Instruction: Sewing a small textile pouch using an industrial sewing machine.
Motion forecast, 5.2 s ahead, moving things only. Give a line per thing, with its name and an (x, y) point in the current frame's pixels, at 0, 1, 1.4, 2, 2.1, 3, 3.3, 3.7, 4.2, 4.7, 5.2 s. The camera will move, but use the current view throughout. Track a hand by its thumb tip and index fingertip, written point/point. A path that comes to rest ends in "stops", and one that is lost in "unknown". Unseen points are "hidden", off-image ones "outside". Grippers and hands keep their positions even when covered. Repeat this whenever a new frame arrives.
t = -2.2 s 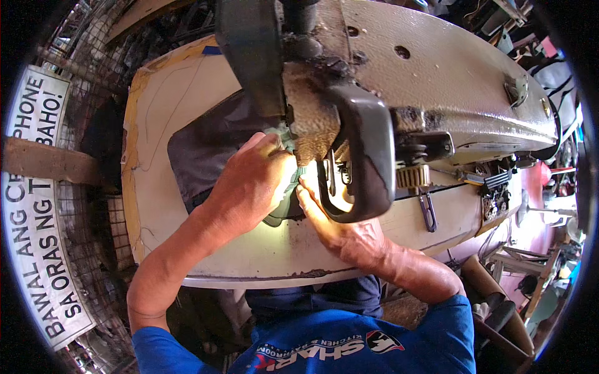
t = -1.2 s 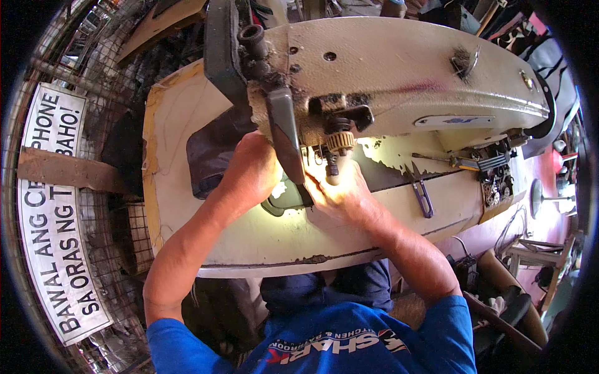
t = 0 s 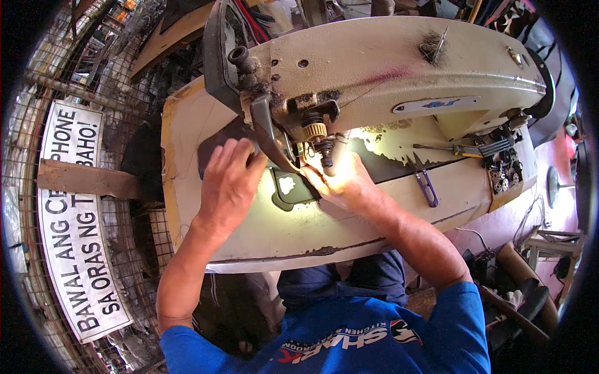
dark grey fabric pouch with green zipper: (234, 145) (247, 163) (251, 160) (251, 162) (250, 163) (251, 163) (250, 165) (251, 166) (255, 166) (243, 159) (242, 192)
left hand: (255, 170)/(260, 161) (297, 178)/(299, 172) (299, 178)/(303, 165) (301, 177)/(306, 166) (300, 177)/(304, 166) (300, 178)/(303, 164) (302, 179)/(305, 164) (301, 177)/(304, 164) (258, 225)/(255, 203) (260, 202)/(266, 200) (261, 182)/(261, 165)
right hand: (309, 171)/(307, 160) (322, 188)/(312, 176) (323, 188)/(313, 177) (323, 184)/(315, 173) (322, 184)/(313, 172) (319, 186)/(311, 172) (323, 184)/(311, 172) (326, 186)/(314, 172) (325, 182)/(314, 168) (305, 195)/(297, 178) (307, 222)/(294, 204)

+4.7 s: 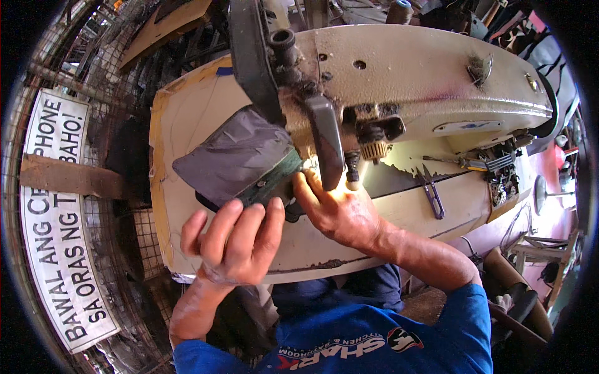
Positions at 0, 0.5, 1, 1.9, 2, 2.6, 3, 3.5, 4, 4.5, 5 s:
dark grey fabric pouch with green zipper: (245, 164) (239, 198) (253, 189) (254, 177) (254, 178) (253, 185) (251, 183) (255, 182) (261, 182) (261, 187) (265, 189)
left hand: (265, 213)/(273, 212) (258, 188)/(259, 169) (272, 179)/(275, 151) (280, 172)/(282, 129) (279, 173)/(281, 130) (279, 180)/(281, 139) (279, 183)/(282, 142) (276, 187)/(280, 147) (292, 200)/(298, 160) (283, 205)/(286, 167) (283, 212)/(286, 174)
right hand: (310, 204)/(302, 186) (310, 232)/(295, 213) (318, 230)/(305, 206) (324, 226)/(311, 200) (328, 222)/(313, 198) (326, 216)/(307, 204) (324, 216)/(313, 198) (329, 226)/(308, 206) (323, 217)/(313, 202) (326, 219)/(315, 199) (329, 220)/(316, 197)

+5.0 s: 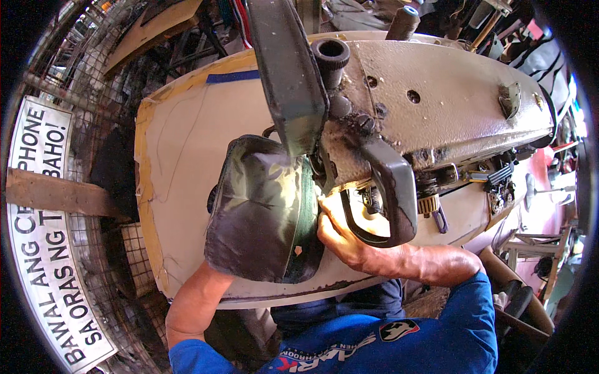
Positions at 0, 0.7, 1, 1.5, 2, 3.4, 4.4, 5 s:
dark grey fabric pouch with green zipper: (265, 209) (265, 210) (267, 211) (259, 206) (267, 212) (275, 220) (275, 218) (269, 216)
left hand: (284, 232)/(286, 193) (283, 232)/(284, 194) (279, 237)/(280, 200) (287, 234)/(292, 195) (298, 236)/(304, 196) (291, 245)/(294, 211) (291, 259)/(293, 231) (279, 267)/(273, 237)
right hand: (332, 238)/(319, 216) (334, 240)/(321, 217) (335, 241)/(322, 220) (330, 248)/(317, 227) (329, 249)/(322, 230) (337, 245)/(328, 229) (337, 234)/(329, 221) (335, 230)/(324, 215)

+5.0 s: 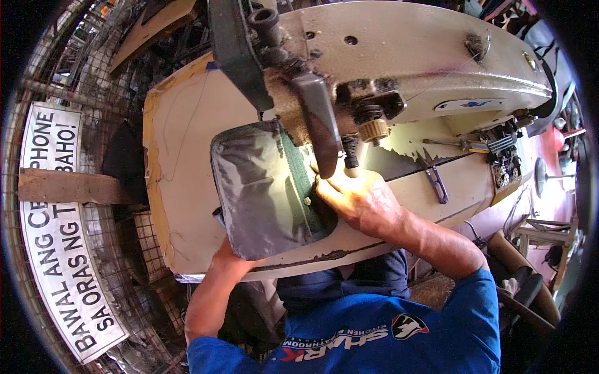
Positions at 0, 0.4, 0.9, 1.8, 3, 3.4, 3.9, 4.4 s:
dark grey fabric pouch with green zipper: (271, 189) (274, 185) (272, 180) (271, 172) (270, 182) (269, 171) (263, 162) (271, 173)
left hand: (283, 241)/(277, 212) (312, 276)/(303, 236) (321, 217)/(313, 173) (302, 215)/(312, 186) (300, 160)/(303, 155) (277, 177)/(268, 166) (250, 188)/(251, 171) (315, 235)/(322, 193)
right hand: (334, 201)/(323, 185) (339, 209)/(330, 193) (335, 203)/(323, 188) (341, 224)/(327, 202) (328, 226)/(312, 214) (317, 193)/(305, 180) (314, 182)/(306, 170) (341, 247)/(330, 228)

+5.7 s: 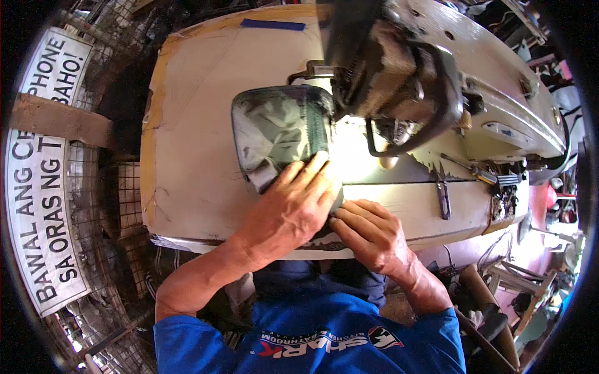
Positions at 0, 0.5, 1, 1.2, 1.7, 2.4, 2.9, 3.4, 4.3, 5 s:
dark grey fabric pouch with green zipper: (285, 145) (284, 132) (282, 127) (280, 126) (280, 125) (278, 124) (285, 111) (282, 107) (267, 102) (276, 104)
left hand: (323, 203)/(337, 175) (325, 189)/(334, 164) (324, 178)/(336, 153) (323, 173)/(339, 150) (317, 182)/(336, 160) (316, 182)/(335, 159) (323, 174)/(335, 153) (317, 170)/(329, 150) (303, 148)/(314, 142) (304, 153)/(321, 138)
right hand: (345, 240)/(338, 220) (347, 228)/(341, 207) (348, 221)/(342, 199) (345, 220)/(340, 198) (341, 218)/(336, 196) (341, 220)/(336, 197) (344, 201)/(338, 180) (342, 200)/(334, 181) (337, 208)/(329, 188) (343, 201)/(328, 179)

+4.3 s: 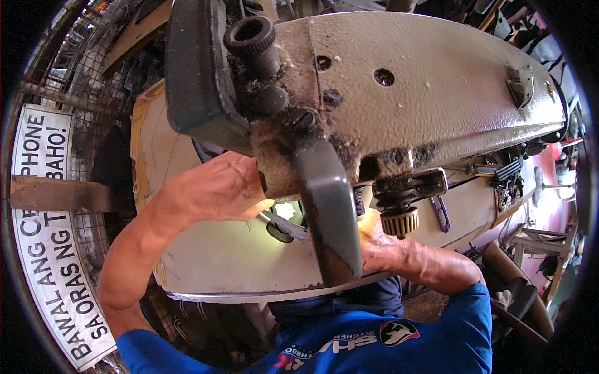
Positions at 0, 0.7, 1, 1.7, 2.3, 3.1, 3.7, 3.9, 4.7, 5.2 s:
dark grey fabric pouch with green zipper: (234, 159) (245, 156) (244, 154) (245, 155) (242, 157) (237, 160) (236, 166) (237, 166) (237, 171) (236, 176)
left hand: (278, 198)/(288, 189) (283, 200)/(296, 181) (284, 197)/(297, 182) (289, 196)/(296, 183) (291, 192)/(298, 179) (295, 198)/(298, 186) (299, 200)/(301, 186) (299, 202)/(302, 188) (296, 209)/(303, 192) (300, 209)/(305, 190)
right hand: (328, 243)/(315, 227) (332, 236)/(313, 219) (333, 235)/(314, 220) (328, 230)/(316, 217) (326, 237)/(309, 215) (323, 233)/(306, 210) (321, 230)/(306, 207) (323, 230)/(307, 210) (320, 235)/(309, 215) (318, 231)/(307, 214)

